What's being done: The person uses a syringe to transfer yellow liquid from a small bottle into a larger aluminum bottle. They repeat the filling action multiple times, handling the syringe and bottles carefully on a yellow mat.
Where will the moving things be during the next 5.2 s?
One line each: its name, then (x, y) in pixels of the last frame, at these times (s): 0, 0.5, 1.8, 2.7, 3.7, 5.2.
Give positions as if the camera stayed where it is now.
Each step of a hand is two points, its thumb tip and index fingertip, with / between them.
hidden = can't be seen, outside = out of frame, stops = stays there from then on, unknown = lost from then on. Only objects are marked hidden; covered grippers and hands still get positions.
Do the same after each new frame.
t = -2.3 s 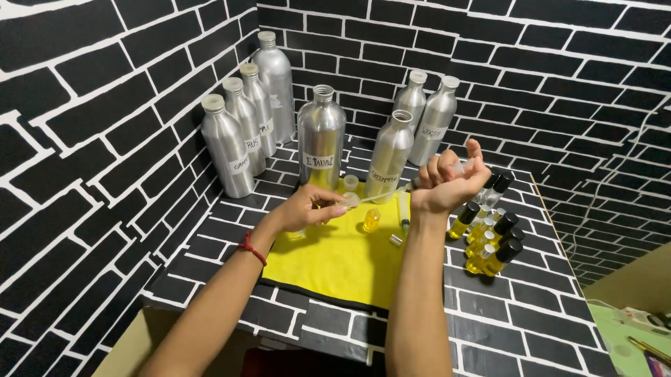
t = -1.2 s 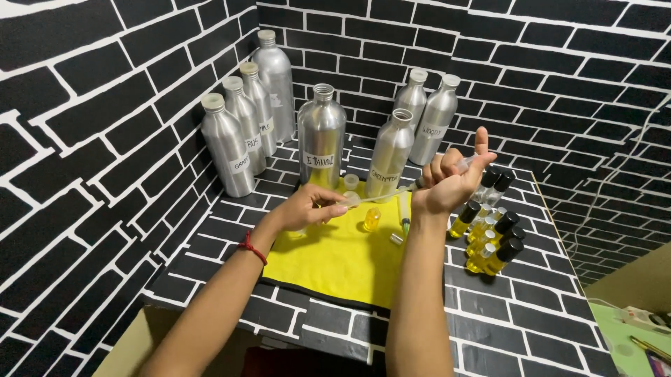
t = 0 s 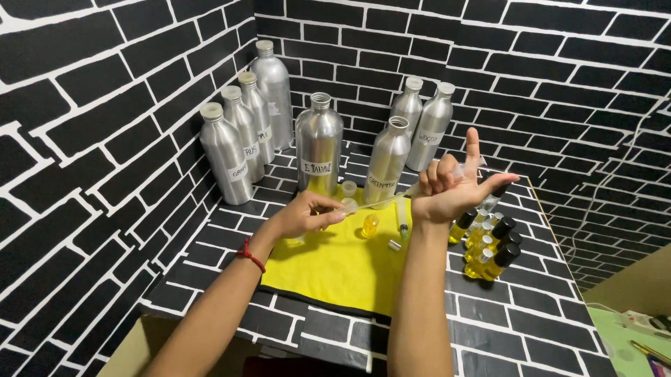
clear syringe with long tube: (442, 180) (441, 169) (456, 179) (479, 155) hidden hidden
small clear measuring cylinder: (322, 222) (322, 221) (323, 222) (329, 206) (331, 202) (350, 204)
right hand: (508, 174)/(469, 133) (480, 152)/(462, 147) (494, 167)/(482, 159) (518, 156)/(510, 160) (407, 194)/(407, 185) (383, 234)/(379, 215)

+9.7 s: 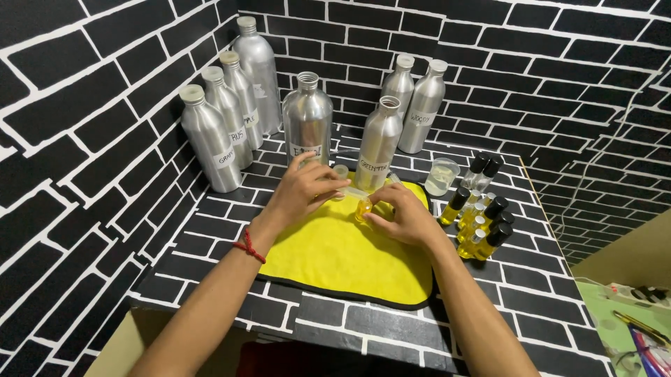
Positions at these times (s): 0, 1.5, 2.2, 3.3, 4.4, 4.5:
small clear measuring cylinder: (344, 188) (346, 186) (330, 183) (319, 187) (318, 178) (318, 178)
left hand: (343, 194)/(349, 186) (346, 193)/(352, 177) (336, 185)/(335, 157) (346, 191)/(348, 185) (360, 219)/(360, 199) (360, 220)/(361, 200)
right hand: (369, 216)/(370, 206) (371, 217)/(370, 205) (395, 207)/(387, 199) (395, 204)/(390, 199) (397, 201)/(403, 193) (398, 201)/(406, 193)

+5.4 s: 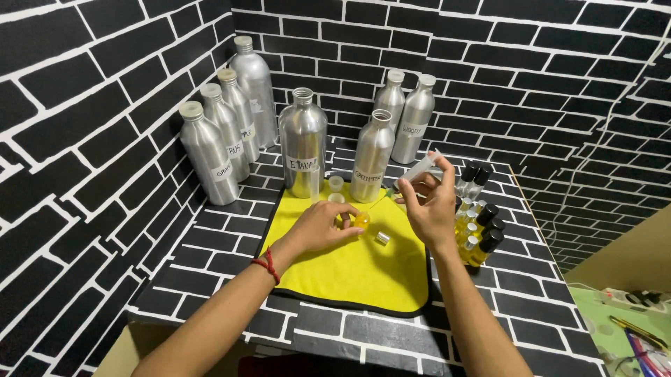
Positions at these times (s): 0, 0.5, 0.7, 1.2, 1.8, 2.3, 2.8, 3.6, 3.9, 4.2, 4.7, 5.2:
syringe with green needle hub: (414, 173) (393, 183) (382, 193) (384, 194) (386, 197) stops
right hand: (399, 183)/(426, 153) (386, 192)/(402, 166) (383, 190)/(391, 173) (388, 188)/(386, 171) (389, 185)/(393, 164) (394, 185)/(393, 164) (399, 183)/(394, 162) (391, 188)/(395, 157) (395, 185)/(391, 162) (393, 188)/(395, 161) (388, 191)/(395, 157) (396, 184)/(392, 161)

